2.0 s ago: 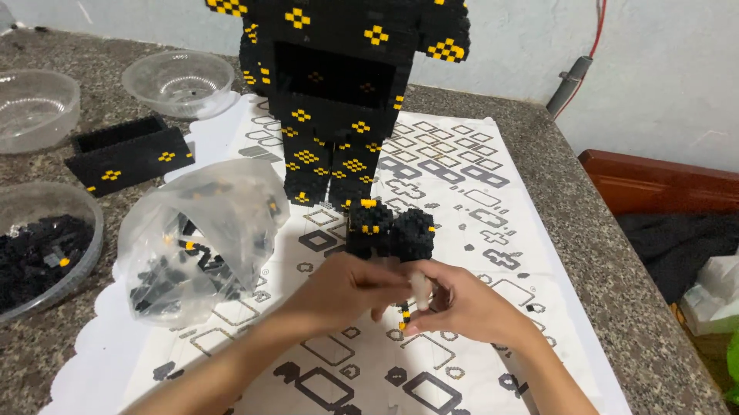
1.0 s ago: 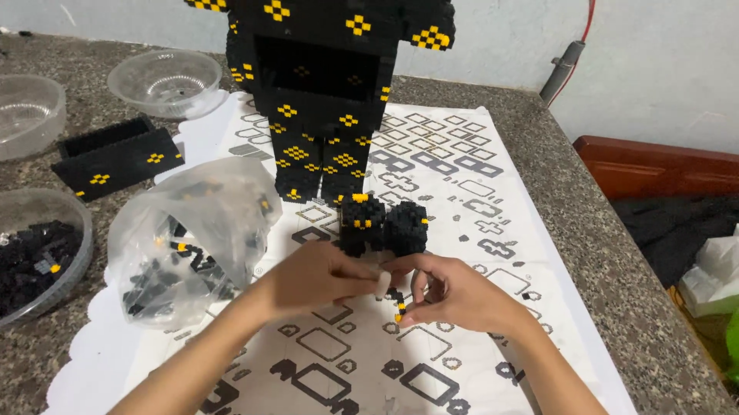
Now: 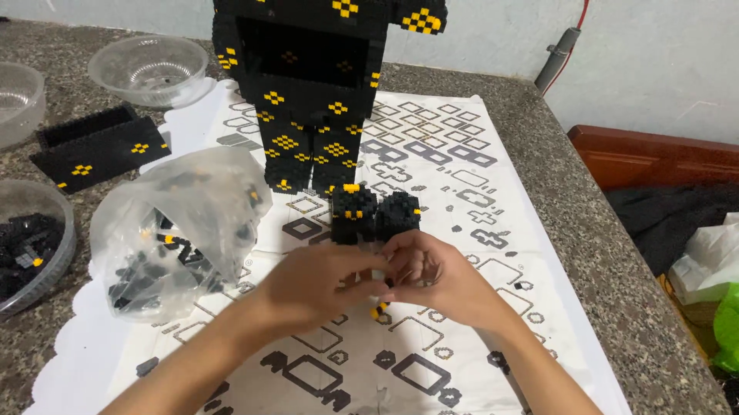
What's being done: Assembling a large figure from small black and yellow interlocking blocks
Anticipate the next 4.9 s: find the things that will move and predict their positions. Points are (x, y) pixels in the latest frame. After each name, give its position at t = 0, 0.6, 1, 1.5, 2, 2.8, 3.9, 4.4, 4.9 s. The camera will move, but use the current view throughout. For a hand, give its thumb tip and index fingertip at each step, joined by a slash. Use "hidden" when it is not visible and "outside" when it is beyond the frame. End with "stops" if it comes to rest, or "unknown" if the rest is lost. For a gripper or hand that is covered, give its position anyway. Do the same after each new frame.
small curved black and yellow block assembly: (382, 300) (384, 290) (383, 300) (388, 307) (382, 285) (365, 275) (372, 271) (379, 262) (386, 253)
left hand: (380, 277)/(386, 274) (373, 275)/(380, 271) (367, 282)/(372, 274) (368, 295)/(372, 284) (151, 231)/(159, 267) (144, 262)/(138, 257) (107, 254)/(140, 222) (188, 215)/(226, 214) (222, 214)/(227, 195)
right hand: (390, 300)/(388, 253) (391, 300)/(375, 242) (393, 294)/(371, 257) (391, 290)/(374, 267) (389, 267)/(369, 249) (370, 259)/(357, 250) (377, 255)/(363, 241) (384, 251)/(368, 229) (395, 238)/(377, 221)

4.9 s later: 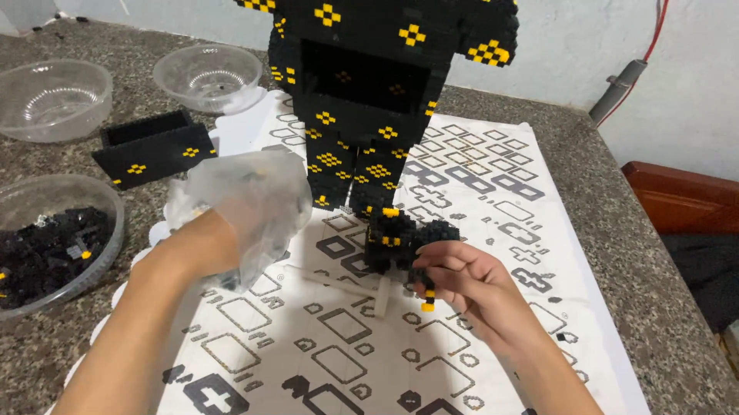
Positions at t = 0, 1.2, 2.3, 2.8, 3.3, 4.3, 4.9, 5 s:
left hand: (261, 225)/(267, 205) (267, 223)/(267, 239) (270, 238)/(268, 247) (273, 225)/(284, 240) (269, 237)/(286, 246) (178, 265)/(193, 259) (214, 302)/(239, 282) (213, 298)/(244, 260)

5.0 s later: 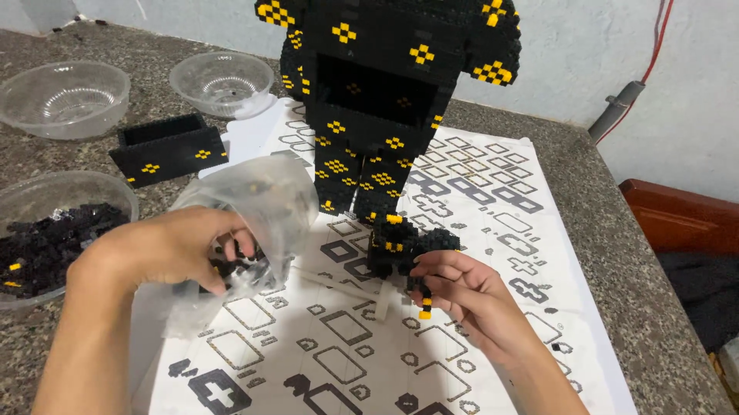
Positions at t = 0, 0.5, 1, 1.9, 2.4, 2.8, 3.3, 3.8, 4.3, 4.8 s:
left hand: (218, 295)/(250, 259) (230, 286)/(257, 255) (211, 265)/(229, 249) (200, 287)/(226, 266) (199, 275)/(239, 264) (193, 282)/(222, 254) (178, 276)/(211, 253) (189, 248)/(215, 250) (184, 287)/(223, 267) (214, 262)/(234, 271)

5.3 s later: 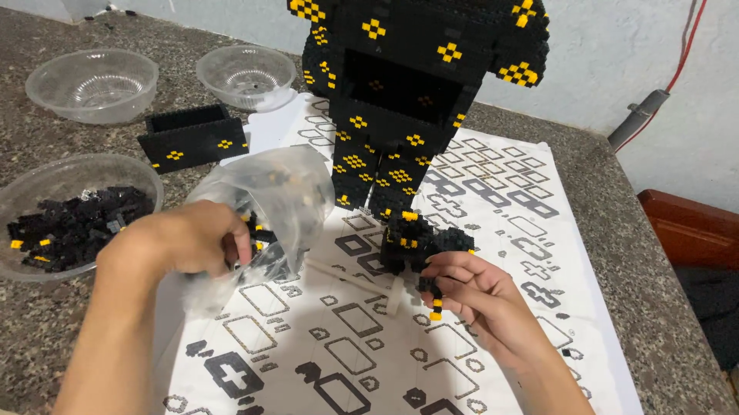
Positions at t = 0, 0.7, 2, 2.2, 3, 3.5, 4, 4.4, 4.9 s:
small curved black and yellow block assembly: (433, 296) (440, 291) (454, 279) (453, 282) (452, 286) (453, 289) (450, 289) (450, 292) (456, 294)
left hand: (211, 270)/(244, 267) (231, 256)/(247, 265) (435, 264)/(452, 249) (434, 273)/(444, 253) (435, 280)/(441, 263) (432, 280)/(441, 266) (432, 278)/(441, 266) (434, 279)/(441, 267) (394, 234)/(398, 223)
right hand: (442, 286)/(427, 264) (450, 277)/(435, 253) (465, 278)/(457, 249) (461, 276)/(460, 249) (459, 278)/(467, 262) (457, 279)/(465, 265) (454, 281)/(462, 268) (453, 281)/(461, 266) (455, 278)/(459, 262)

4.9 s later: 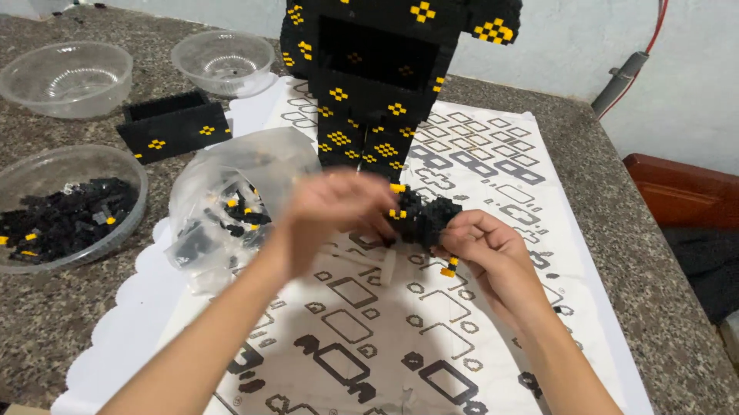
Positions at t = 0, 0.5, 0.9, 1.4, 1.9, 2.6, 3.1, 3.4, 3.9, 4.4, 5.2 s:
small white plastic hammer: (367, 258) (367, 258) (367, 258) (381, 269) (432, 259) (436, 269) (445, 263) (449, 261) (439, 271) (456, 252) (441, 272)
small curved black and yellow block assembly: (448, 257) (446, 254) (433, 275) (438, 295) (450, 287) stops
left hand: (383, 200)/(387, 190) (328, 148)/(335, 141) (349, 261)/(348, 245) (364, 269)/(358, 261) (403, 260)/(419, 262) (415, 265)/(419, 271) (424, 270)/(424, 278) (427, 268)/(429, 276) (423, 274)/(424, 279) (430, 266)/(429, 275) (421, 271)/(420, 275)
right hand: (447, 242)/(450, 226) (443, 241)/(446, 224) (431, 264)/(429, 246) (431, 283)/(424, 273) (448, 319)/(445, 284) (454, 311)/(454, 283) (454, 312)/(452, 280) (452, 313)/(452, 280) (452, 310)/(454, 280) (449, 310)/(446, 278) (451, 310)/(444, 275)

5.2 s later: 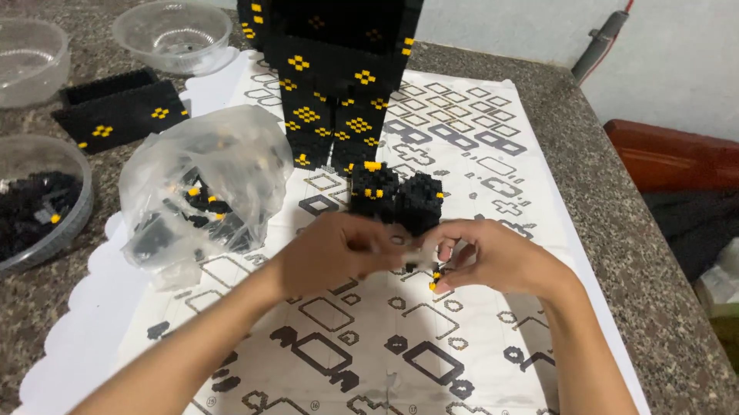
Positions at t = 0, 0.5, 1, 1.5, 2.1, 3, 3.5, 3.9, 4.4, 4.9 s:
small white plastic hammer: (409, 255) (419, 235) (409, 256) (424, 266) (413, 254) (412, 250) (388, 244) hidden hidden hidden
left hand: (397, 253)/(397, 257) (407, 253)/(403, 259) (406, 254)/(403, 261) (408, 262)/(411, 268) (403, 252)/(403, 262) (396, 251)/(392, 263) (372, 247)/(373, 242) (416, 270)/(415, 251) (416, 265)/(416, 253) (413, 258)/(417, 251)
right hand: (431, 291)/(424, 255) (429, 291)/(427, 259) (434, 292)/(424, 254) (433, 290)/(421, 244) (432, 291)/(423, 255) (435, 289)/(422, 250) (441, 289)/(437, 258) (441, 289)/(435, 258) (436, 285)/(434, 252) (434, 268)/(424, 241)

